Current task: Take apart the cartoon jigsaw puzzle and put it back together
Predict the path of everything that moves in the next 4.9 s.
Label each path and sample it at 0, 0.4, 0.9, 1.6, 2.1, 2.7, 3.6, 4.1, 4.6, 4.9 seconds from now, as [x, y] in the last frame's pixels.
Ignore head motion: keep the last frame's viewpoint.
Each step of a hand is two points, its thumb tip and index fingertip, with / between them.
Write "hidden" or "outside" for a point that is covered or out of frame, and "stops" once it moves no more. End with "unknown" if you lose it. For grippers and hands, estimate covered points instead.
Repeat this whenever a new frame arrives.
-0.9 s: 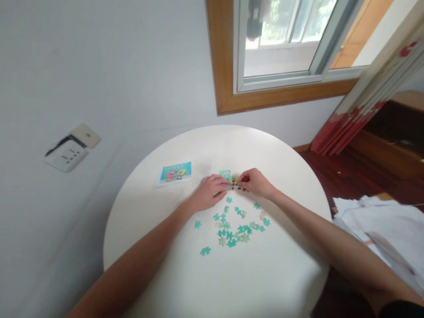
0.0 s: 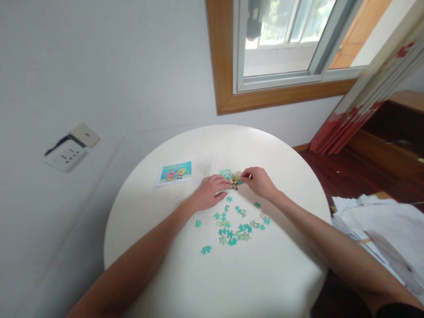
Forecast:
beige puzzle piece: [262, 215] [264, 214] [264, 209] [269, 203] [270, 202] [237, 171] [234, 169] [236, 175] stops
left hand: [227, 193]/[234, 188] [229, 195]/[238, 187] [230, 195]/[238, 186] [227, 188]/[235, 183] [230, 191]/[237, 188] [230, 193]/[238, 189] [231, 192]/[238, 188] [229, 190]/[237, 183] [218, 178]/[223, 176] [217, 177]/[220, 176]
right hand: [242, 180]/[241, 182] [270, 208]/[262, 212] [268, 207]/[263, 212] [272, 204]/[271, 204] [274, 204]/[270, 206] [239, 172]/[237, 174] [236, 173]/[235, 171] [242, 172]/[240, 174] [244, 185]/[241, 188] [245, 180]/[243, 182]

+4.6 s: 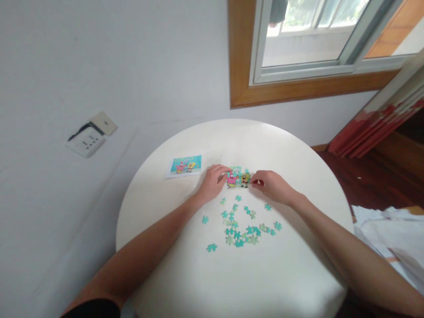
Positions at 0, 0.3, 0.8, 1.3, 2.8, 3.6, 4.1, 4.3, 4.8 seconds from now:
teal puzzle piece: [268, 207] [268, 207] [268, 207] [268, 207] [268, 207] [248, 169] stops
left hand: [227, 174]/[233, 172] [226, 173]/[229, 172] [225, 172]/[229, 172] [226, 173]/[230, 173] [225, 171]/[229, 171] [237, 187]/[244, 180] stops
right hand: [254, 184]/[251, 187] [256, 178]/[253, 181] [260, 176]/[255, 179] [258, 179]/[255, 181] [272, 205]/[264, 202] [247, 168]/[248, 169] [243, 168]/[243, 171] [244, 169]/[243, 170] [256, 167]/[245, 169]

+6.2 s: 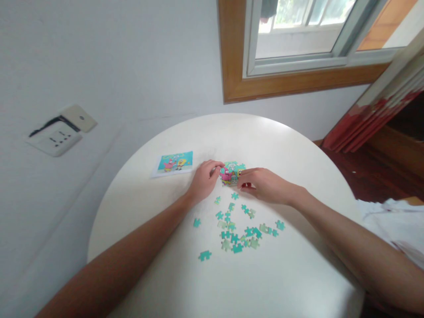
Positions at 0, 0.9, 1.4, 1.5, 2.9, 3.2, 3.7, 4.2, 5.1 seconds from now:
turquoise puzzle piece: [243, 238] [243, 238] [243, 238] [243, 238] [238, 233] [240, 162] [238, 161] [239, 165] [239, 165]
left hand: [219, 167]/[225, 167] [213, 169]/[222, 167] [214, 169]/[222, 167] [214, 169]/[223, 167] [219, 171]/[227, 169] [231, 181]/[239, 173] [232, 183]/[239, 176] [233, 183]/[239, 175] [227, 171]/[231, 169]
right hand: [245, 188]/[242, 194] [222, 205]/[214, 208] [227, 198]/[222, 203] [229, 201]/[226, 208] [249, 236]/[246, 242] [240, 162]/[243, 162] [240, 161]/[239, 162] [244, 165]/[242, 167] [256, 246]/[254, 248]

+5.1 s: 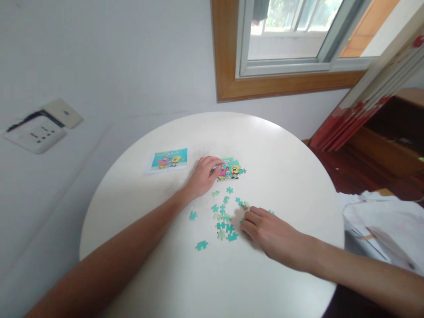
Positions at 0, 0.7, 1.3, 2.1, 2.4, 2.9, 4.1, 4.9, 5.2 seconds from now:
pale green puzzle piece: hidden [245, 231] [240, 165] [240, 172] [240, 172] [241, 172] [242, 174] stops
pale green puzzle piece: [221, 234] [221, 234] [221, 234] [221, 234] [221, 234] [221, 234] [221, 234] [221, 234] [216, 226]
left hand: [221, 166]/[226, 164] [221, 166]/[225, 165] [221, 169]/[225, 169] [225, 177]/[227, 172] [225, 177]/[227, 172] [225, 177]/[227, 172] [226, 179]/[227, 172] [219, 166]/[223, 164] [217, 164]/[220, 162]
right hand: [249, 234]/[247, 236] [245, 237]/[247, 234] [241, 164]/[239, 168] [240, 173]/[238, 176] [242, 174]/[239, 176] [240, 174]/[238, 176] [245, 175]/[238, 176] [223, 238]/[221, 234] [223, 227]/[219, 234]

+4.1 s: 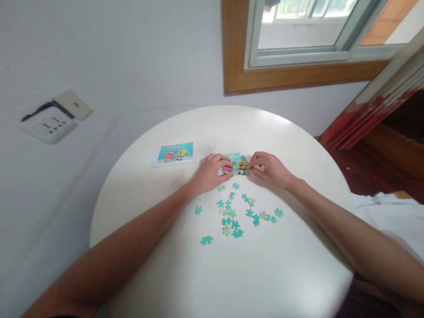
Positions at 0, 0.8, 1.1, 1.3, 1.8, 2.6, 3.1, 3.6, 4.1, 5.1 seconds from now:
pale green puzzle piece: [227, 231] [226, 230] [221, 222] [237, 177] [221, 172] [222, 174] [221, 174] [221, 174] [221, 174] hidden
teal puzzle piece: [226, 222] [226, 222] [226, 222] [226, 222] [226, 222] [226, 222] [226, 222] [226, 222] [224, 225] [221, 161]
left hand: [232, 174]/[234, 168] [225, 161]/[230, 159] [223, 159]/[227, 157] [232, 165]/[234, 168] [224, 173]/[223, 174] [220, 173]/[221, 173] [221, 162]/[221, 167] [220, 159]/[221, 164] [220, 158]/[220, 163] [222, 177]/[221, 161]
right hand: [252, 171]/[245, 172] [229, 234]/[226, 230] [229, 223]/[225, 230] [238, 179]/[239, 183] [242, 174]/[231, 173] [241, 180]/[230, 180] [247, 172]/[232, 167] [224, 226]/[226, 224] [229, 224]/[226, 229] [224, 162]/[219, 165]

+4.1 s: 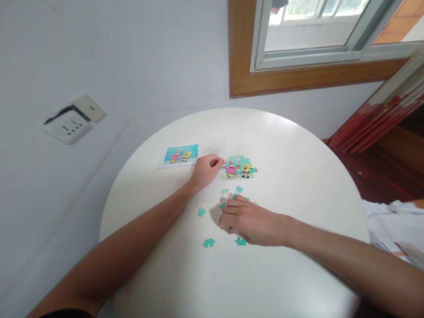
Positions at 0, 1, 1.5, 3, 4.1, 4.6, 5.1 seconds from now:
teal puzzle piece: [227, 229] [225, 164] [223, 169] stops
pale green puzzle piece: [225, 215] [225, 215] [225, 215] [225, 215] [220, 176] stops
left hand: [224, 161]/[224, 165] [225, 179]/[225, 163] [225, 179]/[224, 162] [225, 189]/[226, 188] [221, 173]/[220, 175] [220, 175]/[218, 177] [219, 169]/[215, 174]
right hand: [231, 228]/[228, 233] [228, 165]/[223, 168] [225, 167]/[219, 170] [256, 160]/[250, 161] [248, 169]/[244, 173] stops

